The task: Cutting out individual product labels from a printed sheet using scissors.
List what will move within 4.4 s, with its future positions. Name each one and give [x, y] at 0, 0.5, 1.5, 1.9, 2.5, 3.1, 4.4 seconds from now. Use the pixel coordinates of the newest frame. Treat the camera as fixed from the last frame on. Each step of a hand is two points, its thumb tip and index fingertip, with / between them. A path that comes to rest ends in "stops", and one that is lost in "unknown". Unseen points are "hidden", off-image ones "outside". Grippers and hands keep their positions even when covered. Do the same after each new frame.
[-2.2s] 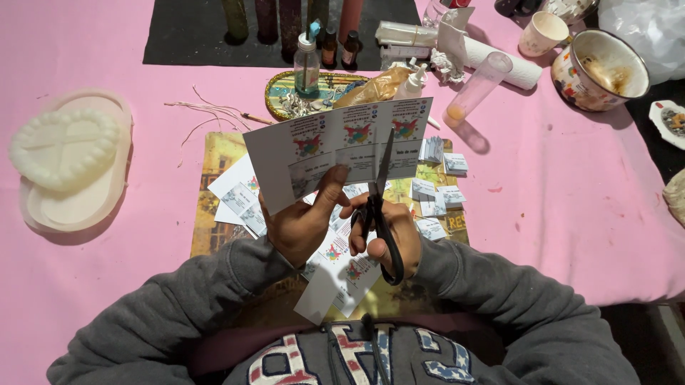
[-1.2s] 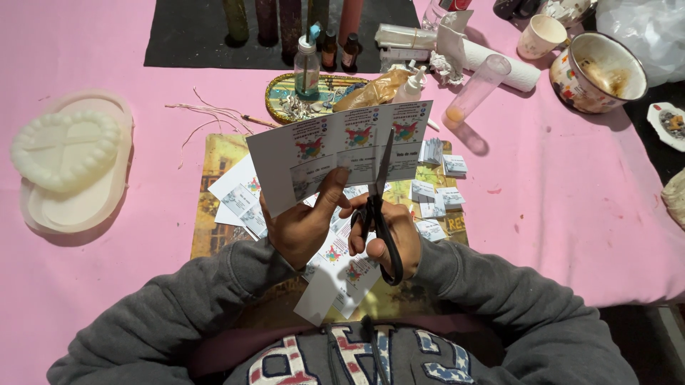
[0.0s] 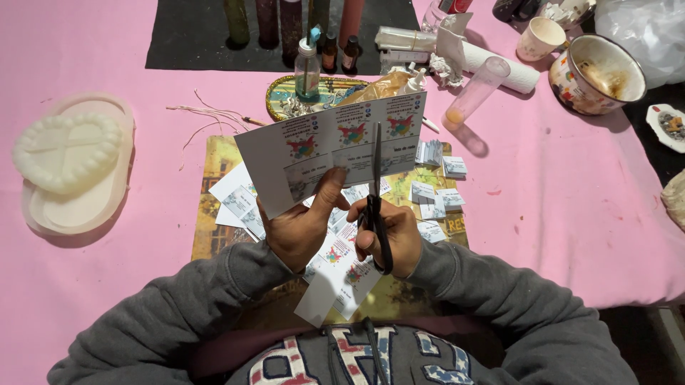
black-handled scissors: [375, 201] [377, 199] [385, 205] [386, 207] [472, 160] [357, 221] [376, 201]
printed label sheet: [332, 149] [336, 152] [344, 165] [328, 171] [365, 147] [340, 121] [368, 145]
single printed label: hidden hidden [415, 146] [404, 177] [389, 221] [389, 221] hidden
left hand: [338, 180]/[336, 168] [342, 182]/[340, 172] [352, 194]/[354, 181] [350, 195]/[350, 179] [341, 178]/[344, 169] [310, 157]/[314, 154] [337, 176]/[338, 173]
right hand: [364, 243]/[352, 220] [362, 234]/[354, 223] [360, 222]/[355, 222] [357, 223]/[351, 226] [410, 171]/[428, 152] [365, 266]/[328, 222] [381, 250]/[345, 212]

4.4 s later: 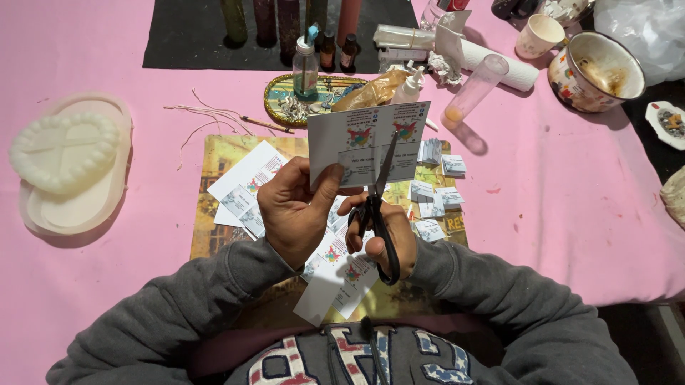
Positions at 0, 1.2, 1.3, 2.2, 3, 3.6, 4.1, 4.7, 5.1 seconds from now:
black-handled scissors: [375, 200] [375, 199] [375, 200] [373, 199] [376, 198] [378, 198] [380, 202] [380, 205] [460, 176]
printed label sheet: [366, 144] [366, 144] [366, 144] [362, 139] [365, 144] [365, 144] [365, 152] [349, 158] [348, 153]
single printed label: hidden hidden hidden hidden hidden hidden [410, 143] [383, 177] [383, 177]
left hand: [336, 175]/[337, 172] [335, 176]/[336, 172] [336, 176]/[337, 173] [333, 175]/[336, 169] [334, 177]/[340, 171] [335, 178]/[341, 173] [340, 184]/[345, 178] [338, 185]/[344, 179] [333, 170]/[329, 139]
right hand: [380, 249]/[344, 211] [378, 251]/[344, 210] [379, 251]/[345, 210] [368, 243]/[350, 217] [360, 232]/[353, 220] [360, 234]/[354, 220] [360, 225]/[351, 206] [361, 235]/[354, 223] [410, 201]/[404, 164]

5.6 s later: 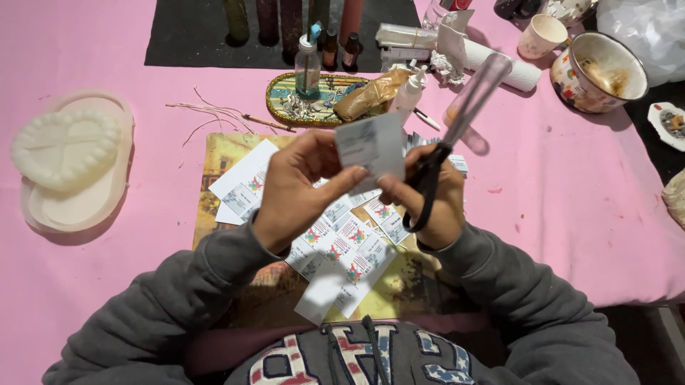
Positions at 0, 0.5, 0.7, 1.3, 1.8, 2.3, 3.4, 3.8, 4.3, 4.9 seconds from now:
black-handled scissors: [441, 153] [376, 204] [373, 200] [375, 197] stops
printed label sheet: [370, 152] [338, 106] [355, 121] [362, 130] [367, 134] [366, 134] [368, 135] [369, 135] [364, 131] [361, 129]
left hand: [358, 173]/[353, 147] [317, 138]/[315, 131] [332, 149]/[330, 142] [338, 155]/[336, 146] [342, 160]/[339, 154] [342, 159]/[339, 153] [343, 159]/[341, 153] [344, 158]/[341, 154] [340, 154]/[339, 150] [339, 156]/[335, 151]
right hand: [383, 189]/[398, 167] [385, 250]/[347, 201] [375, 248]/[344, 209] [379, 242]/[348, 211] [380, 242]/[348, 210] [379, 241]/[347, 207] [380, 240]/[348, 206] [380, 239]/[348, 206] [374, 232]/[352, 208] [366, 232]/[352, 215]

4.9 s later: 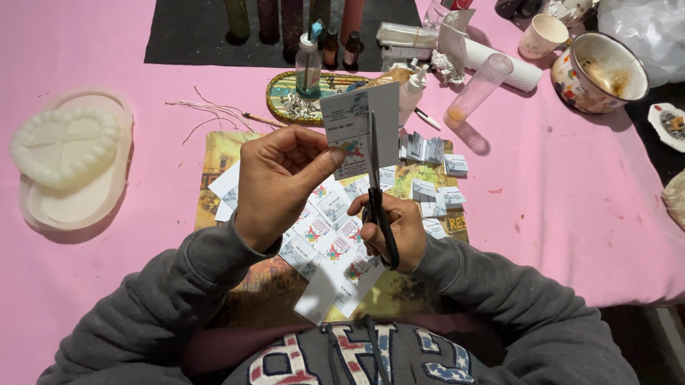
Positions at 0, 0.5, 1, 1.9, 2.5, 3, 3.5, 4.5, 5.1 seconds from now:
black-handled scissors: [376, 194] [377, 192] [382, 194] [387, 196] [407, 184] [390, 190] stops
printed label sheet: [362, 129] [363, 135] [371, 144] [374, 155] [341, 139] [343, 146] [346, 153] stops
left hand: [339, 156]/[336, 152] [339, 161]/[336, 157] [347, 168]/[344, 166] [353, 175]/[349, 173] [329, 157]/[320, 136] [324, 154]/[328, 130] [324, 158]/[333, 132] stops
right hand: [365, 232]/[352, 215] [362, 227]/[354, 215] [360, 219]/[357, 216] [361, 213]/[356, 215] [388, 211]/[373, 199] [396, 241]/[361, 208] stops

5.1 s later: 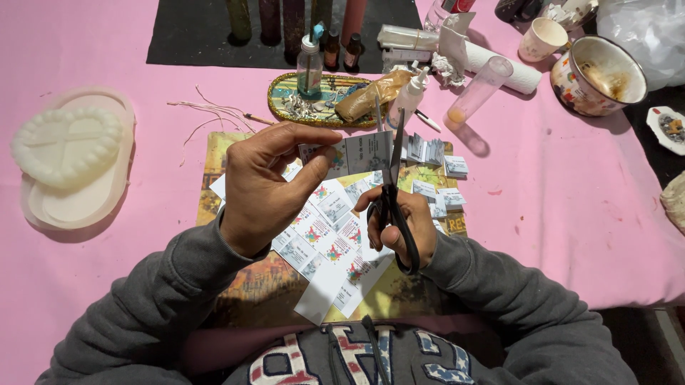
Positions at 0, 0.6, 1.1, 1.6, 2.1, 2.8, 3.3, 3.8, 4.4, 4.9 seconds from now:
black-handled scissors: [390, 190] [390, 188] [389, 186] [406, 182] [396, 184] [387, 193] stops
printed label sheet: [348, 154] [346, 152] [346, 152] [342, 127] [320, 125] [344, 160] stops
left hand: [327, 158]/[336, 134] [326, 159]/[334, 133] [327, 158]/[334, 134] [321, 143]/[323, 124] [320, 152]/[318, 127] [352, 173]/[351, 160] [354, 177]/[352, 167] stops
right hand: [395, 239]/[361, 207] [382, 230]/[365, 210] [375, 226]/[367, 211] [393, 220]/[373, 199] [386, 219]/[369, 202] [391, 244]/[361, 207] stops

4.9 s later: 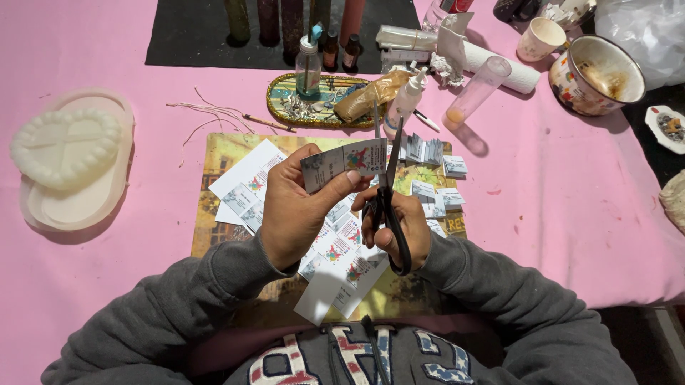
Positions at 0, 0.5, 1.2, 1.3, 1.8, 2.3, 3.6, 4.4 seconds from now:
black-handled scissors: [385, 192] [384, 191] [384, 190] [384, 190] [383, 189] [386, 185] [345, 224] [345, 224]
printed label sheet: [345, 164] [341, 162] [340, 161] [340, 161] [339, 161] [337, 160] [385, 167] [364, 181]
left hand: [353, 178]/[352, 169] [352, 176]/[352, 164] [351, 175]/[351, 161] [350, 175]/[350, 161] [352, 176]/[351, 162] [348, 172]/[346, 161] [371, 191]/[370, 185] [373, 202]/[366, 171]
right hand: [389, 241]/[357, 206] [385, 238]/[360, 209] [377, 230]/[361, 211] [377, 229]/[361, 212] [373, 227]/[362, 213] [372, 223]/[365, 212] [404, 169]/[404, 156] [392, 172]/[389, 158]

